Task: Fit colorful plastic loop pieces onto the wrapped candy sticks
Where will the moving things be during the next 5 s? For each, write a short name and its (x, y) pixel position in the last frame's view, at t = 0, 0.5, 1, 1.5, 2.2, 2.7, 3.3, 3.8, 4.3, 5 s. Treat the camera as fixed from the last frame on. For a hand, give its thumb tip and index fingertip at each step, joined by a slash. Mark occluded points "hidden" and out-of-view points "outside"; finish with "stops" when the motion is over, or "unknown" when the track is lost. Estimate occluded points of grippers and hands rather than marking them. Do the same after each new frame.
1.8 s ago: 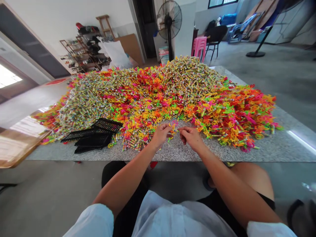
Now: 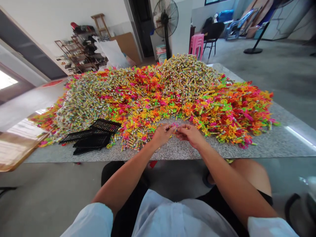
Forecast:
green plastic loop piece: hidden hidden hidden hidden (166, 124) (166, 124) (168, 126) (173, 124) (172, 128) hidden
pink plastic loop piece: hidden hidden hidden (153, 132) (167, 133) (165, 133) (166, 134) (169, 131) (167, 132) hidden
wrapped candy sticks: hidden hidden hidden (175, 127) (174, 129) (174, 128) (174, 132) (178, 130) (177, 133) hidden
left hand: (174, 127)/(175, 128) (155, 133)/(154, 133) (159, 138)/(155, 132) (153, 127)/(153, 123) (167, 128)/(166, 127) (166, 127)/(165, 129) (168, 129)/(166, 130) (168, 127)/(170, 130) (171, 133)/(172, 137) (155, 133)/(158, 126)
right hand: (178, 129)/(180, 129) (177, 121)/(176, 119) (160, 126)/(160, 124) (175, 127)/(176, 125) (175, 130)/(174, 129) (174, 130)/(173, 128) (175, 134)/(173, 131) (174, 132)/(170, 128) (173, 135)/(170, 136) (170, 124)/(170, 124)

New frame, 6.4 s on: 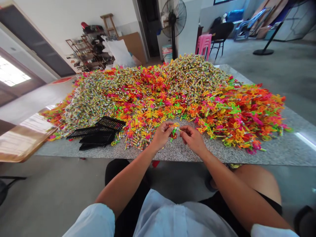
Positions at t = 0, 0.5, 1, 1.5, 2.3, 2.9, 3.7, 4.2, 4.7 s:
yellow and pink plastic loop pieces: hidden hidden hidden hidden hidden (154, 124) (168, 131) (162, 130) (166, 133)
wrapped candy sticks: hidden hidden hidden hidden hidden (175, 122) (173, 135) (173, 130) (174, 131)
left hand: (174, 127)/(173, 124) (173, 129)/(173, 122) (174, 129)/(176, 133) (174, 133)/(175, 139) (159, 127)/(158, 123) (155, 126)/(155, 125) (166, 134)/(166, 127) (164, 132)/(162, 129) (165, 132)/(166, 132)
right hand: (181, 131)/(180, 130) (181, 134)/(178, 132) (181, 133)/(178, 127) (180, 136)/(177, 134) (179, 120)/(182, 118) (176, 125)/(177, 124) (170, 137)/(170, 136) (175, 133)/(174, 130) (173, 133)/(172, 131)

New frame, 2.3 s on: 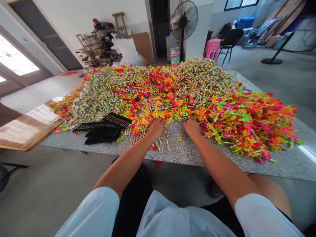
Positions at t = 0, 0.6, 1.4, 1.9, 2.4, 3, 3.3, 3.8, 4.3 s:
yellow and pink plastic loop pieces: hidden (162, 124) (177, 133) (171, 131) (175, 134) stops
wrapped candy sticks: hidden (183, 124) (182, 137) (183, 132) (183, 133) (184, 135) stops
left hand: (166, 128)/(165, 123) (163, 126)/(162, 125) (176, 135)/(175, 129) (173, 133)/(170, 130) (175, 133)/(175, 134) (174, 131)/(174, 134) (176, 133)/(176, 135) (175, 133)/(175, 136) (177, 135)/(176, 132)
right hand: (186, 122)/(190, 120) (183, 127)/(184, 126) (180, 138)/(179, 138) (185, 135)/(184, 132) (183, 135)/(180, 133) (183, 136)/(181, 136) (185, 136)/(182, 136) (184, 136)/(181, 134) (183, 136)/(182, 133)

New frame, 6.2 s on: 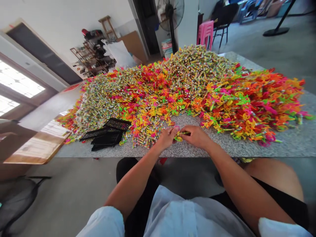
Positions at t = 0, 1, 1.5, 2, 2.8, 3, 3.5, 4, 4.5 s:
yellow and pink plastic loop pieces: hidden hidden (155, 117) (147, 120) (161, 129) (163, 128) (161, 129) (162, 131) (164, 132)
wrapped candy sticks: hidden hidden hidden hidden (167, 128) (170, 127) (169, 130) (170, 132) (170, 134)
left hand: (177, 128)/(177, 134) (167, 128)/(170, 121) (155, 119)/(158, 116) (150, 122)/(147, 120) (163, 133)/(164, 130) (162, 129)/(164, 125) (160, 129)/(162, 127) (163, 130)/(166, 130) (165, 132)/(166, 132)
right hand: (181, 135)/(181, 134) (174, 115)/(176, 111) (175, 117)/(176, 118) (174, 117)/(173, 115) (166, 129)/(168, 128) (168, 127)/(171, 125) (169, 130)/(170, 128) (171, 130)/(171, 130) (170, 133)/(171, 133)

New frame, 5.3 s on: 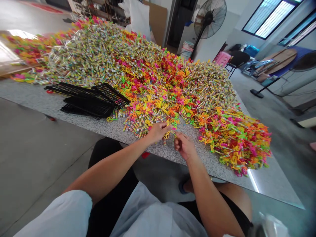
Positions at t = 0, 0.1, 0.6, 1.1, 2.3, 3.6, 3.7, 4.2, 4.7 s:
orange and green plastic loop pieces: hidden hidden hidden hidden (169, 120) (189, 131) (189, 132) (187, 132) (186, 132)
wrapped candy sticks: hidden hidden hidden hidden (188, 123) (195, 136) (195, 137) (193, 136) (191, 138)
left hand: (173, 127)/(168, 132) (172, 128)/(167, 133) (174, 125)/(174, 130) (177, 131)/(175, 137) (171, 124)/(169, 119) (191, 137)/(188, 126) (191, 137)/(188, 126) (188, 134)/(186, 127) (188, 132)/(185, 125)
right hand: (177, 134)/(174, 133) (176, 134)/(173, 133) (182, 132)/(179, 132) (180, 134)/(177, 132) (191, 127)/(189, 123) (198, 137)/(195, 136) (198, 137)/(195, 136) (196, 138)/(191, 135) (193, 139)/(190, 137)

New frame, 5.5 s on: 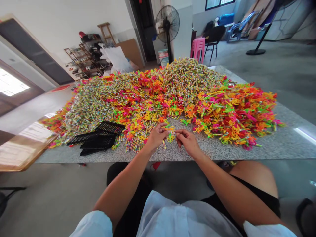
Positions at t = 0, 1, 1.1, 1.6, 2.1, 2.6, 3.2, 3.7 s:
left hand: (171, 131)/(168, 125) (173, 130)/(174, 135) (173, 131)/(175, 136) (162, 129)/(162, 129) (167, 126)/(163, 127) (167, 132)/(168, 129) (174, 141)/(175, 133) (154, 130)/(155, 126)
right hand: (177, 134)/(175, 133) (179, 132)/(176, 131) (179, 133)/(175, 132) (201, 114)/(201, 109) (172, 143)/(170, 142) (183, 132)/(181, 132) (173, 133)/(175, 132) (170, 119)/(170, 118)

